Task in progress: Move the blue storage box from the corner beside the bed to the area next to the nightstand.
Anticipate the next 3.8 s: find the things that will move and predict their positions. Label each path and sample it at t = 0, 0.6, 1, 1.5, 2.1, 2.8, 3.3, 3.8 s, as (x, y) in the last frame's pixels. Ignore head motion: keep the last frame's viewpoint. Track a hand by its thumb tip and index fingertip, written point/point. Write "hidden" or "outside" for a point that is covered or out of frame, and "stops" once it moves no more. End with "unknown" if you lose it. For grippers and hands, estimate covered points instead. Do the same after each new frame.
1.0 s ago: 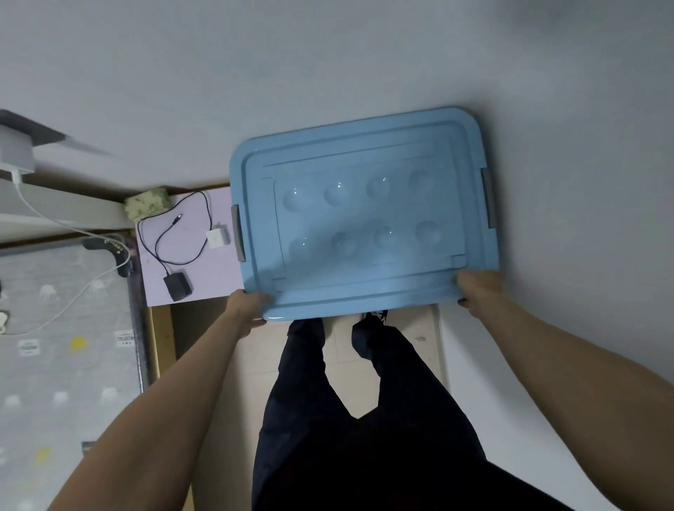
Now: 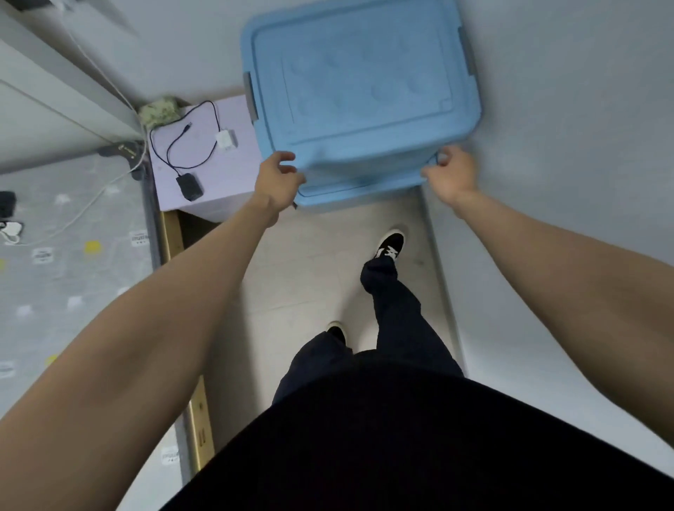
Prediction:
left hand: (302, 181)/(293, 164) (313, 291)/(302, 267) (352, 286)/(337, 263) (293, 180)/(278, 178) (302, 156)/(300, 160) (293, 141)/(259, 142) (303, 133)/(255, 122) (302, 135)/(253, 122)
right hand: (420, 169)/(435, 158) (491, 281)/(511, 251) (528, 277)/(537, 249) (422, 169)/(432, 163) (447, 122)/(444, 130) (459, 121)/(481, 113) (440, 105)/(478, 78) (429, 102)/(478, 76)

